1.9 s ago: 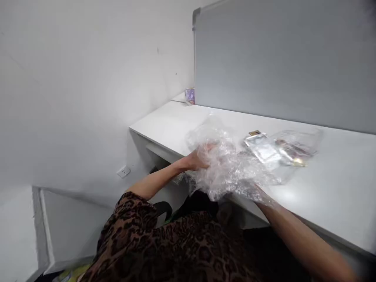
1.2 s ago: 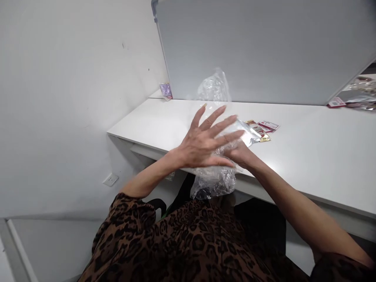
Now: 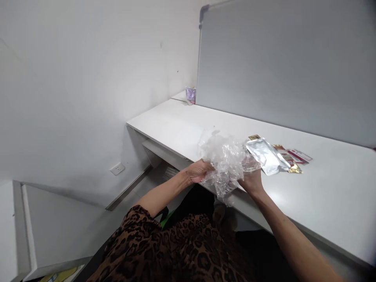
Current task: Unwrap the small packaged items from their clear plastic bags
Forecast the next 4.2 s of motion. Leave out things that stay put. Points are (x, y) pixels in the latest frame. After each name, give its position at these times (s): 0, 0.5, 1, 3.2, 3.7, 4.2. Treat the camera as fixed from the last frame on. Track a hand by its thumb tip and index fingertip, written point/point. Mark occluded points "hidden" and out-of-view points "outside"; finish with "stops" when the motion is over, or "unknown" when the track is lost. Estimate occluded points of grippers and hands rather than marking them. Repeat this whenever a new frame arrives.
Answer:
crumpled clear plastic bag: (225, 163) (198, 114) (182, 84) stops
right hand: (225, 160)/(235, 166) (251, 181)/(254, 179) (251, 182)/(252, 179) unknown

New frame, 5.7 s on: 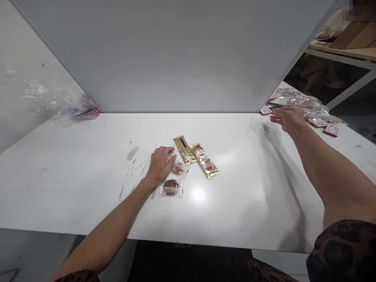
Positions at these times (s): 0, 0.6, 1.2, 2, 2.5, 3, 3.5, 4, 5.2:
gold sachet with red print: (204, 160) (204, 159) (223, 159) (246, 159) (286, 95) hidden hidden hidden hidden
gold sachet with dark stripe: (184, 150) (184, 150) (214, 158) (251, 168) (281, 99) hidden hidden hidden hidden
wrapped dark brown round snack: (172, 186) (172, 186) (172, 186) (172, 186) (172, 186) (172, 186) (172, 186) (163, 192) hidden
wrapped light brown round snack: (178, 168) (178, 168) (178, 168) (178, 168) (178, 168) (178, 168) (179, 171) (167, 193) hidden
left hand: (174, 156)/(175, 152) (176, 156)/(178, 150) (168, 157)/(171, 138) (168, 155)/(169, 143) (170, 154)/(170, 147) (168, 152)/(172, 144) (165, 146)/(168, 139) (165, 146)/(167, 139) (166, 152)/(167, 145)
right hand: (266, 105)/(271, 106) (203, 166)/(212, 162) unknown

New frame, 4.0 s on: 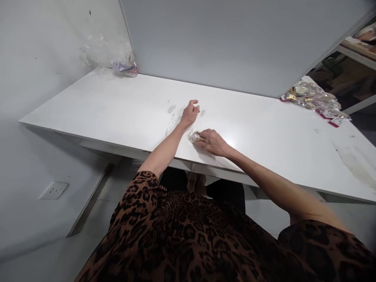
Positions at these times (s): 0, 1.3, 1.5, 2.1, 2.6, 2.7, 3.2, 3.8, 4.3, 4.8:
stack of lilac and red packets: (128, 72) (128, 72) (128, 72) (128, 72) (128, 72) (128, 72) (132, 72) (160, 100) (201, 116) (196, 114)
purple patterned packet: (123, 67) (123, 67) (123, 67) (123, 67) (123, 67) (123, 67) (129, 68) (160, 93) (202, 109) (199, 102)
large clear plastic bag: hidden hidden hidden hidden hidden hidden (124, 66) (161, 90) (204, 105) (236, 95)
left hand: (197, 107)/(199, 103) (198, 112)/(198, 107) (198, 112)/(199, 107) (163, 99)/(163, 92) (142, 75)/(123, 57) (142, 77)/(124, 60) (134, 78)/(126, 68) (157, 106)/(155, 93) (203, 121)/(200, 113) (235, 111)/(222, 93)

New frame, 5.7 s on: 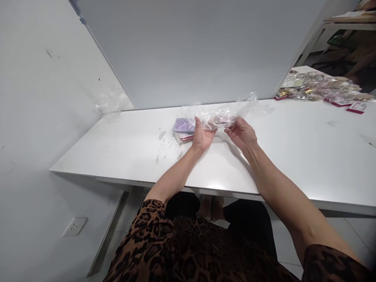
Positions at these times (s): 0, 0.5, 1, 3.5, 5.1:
large clear plastic bag: (223, 115) (234, 127) (222, 139) (243, 144) (286, 57)
small wrapped pink sweet: hidden (215, 125) hidden hidden (210, 144)
small wrapped golden sweet: hidden hidden (224, 131) hidden (236, 142)
left hand: (198, 117)/(211, 114) (208, 120)/(209, 118) (218, 123)/(212, 123) (229, 129)/(227, 125) (213, 129)/(212, 118)
right hand: (234, 115)/(236, 118) (296, 105)/(284, 113) (230, 126)/(225, 126) (270, 107)/(265, 110) (321, 1)/(320, 18)

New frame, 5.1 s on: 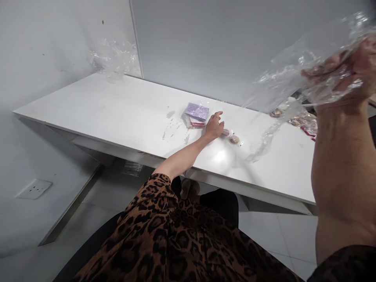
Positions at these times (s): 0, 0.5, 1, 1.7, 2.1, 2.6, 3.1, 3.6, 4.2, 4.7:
purple patterned packet: (197, 111) (197, 111) (197, 111) (197, 111) (197, 111) (198, 111) (200, 110) (205, 105) (207, 111) (197, 105)
large clear plastic bag: (305, 78) (320, 86) (245, 125) (134, 116) (128, 117) stops
thin clear plastic wrapper: (199, 110) (199, 110) (199, 110) (199, 110) (199, 110) (200, 110) (201, 108) (207, 105) (214, 107) (213, 102)
left hand: (221, 122)/(223, 112) (231, 123)/(229, 109) (204, 103)/(206, 109) (97, 113)/(96, 112) (106, 110)/(56, 92) (189, 111)/(182, 104) (196, 110)/(191, 107) (197, 99)/(193, 99) (204, 99)/(205, 105) (189, 102)/(190, 102)
right hand: (357, 41)/(356, 53) outside (295, 97)/(294, 104) (207, 115)/(213, 111) (202, 112)/(207, 108) (212, 108)/(215, 109) (212, 107)/(217, 109) (222, 106)/(220, 107) (221, 107)/(226, 110) (238, 103)/(235, 108)

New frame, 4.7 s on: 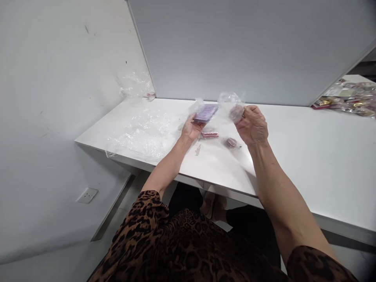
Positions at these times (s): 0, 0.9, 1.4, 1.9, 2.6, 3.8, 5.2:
purple patterned packet: (206, 114) (223, 135) (214, 123) (224, 126) (222, 121) (234, 124) (247, 133)
thin clear plastic wrapper: (222, 109) (218, 148) (221, 147) (214, 131) (219, 144) (216, 141) (164, 101)
left hand: (196, 112)/(197, 112) (221, 125)/(219, 127) (207, 112)/(210, 116) (205, 113)/(205, 116) (208, 115)/(210, 117) (212, 115)/(220, 116) (120, 71)/(135, 72)
right hand: (247, 108)/(248, 112) (234, 114)/(242, 121) (218, 117)/(219, 120) (221, 120)/(224, 121) (226, 114)/(231, 117) (227, 123)/(232, 125) (276, 106)/(274, 109)

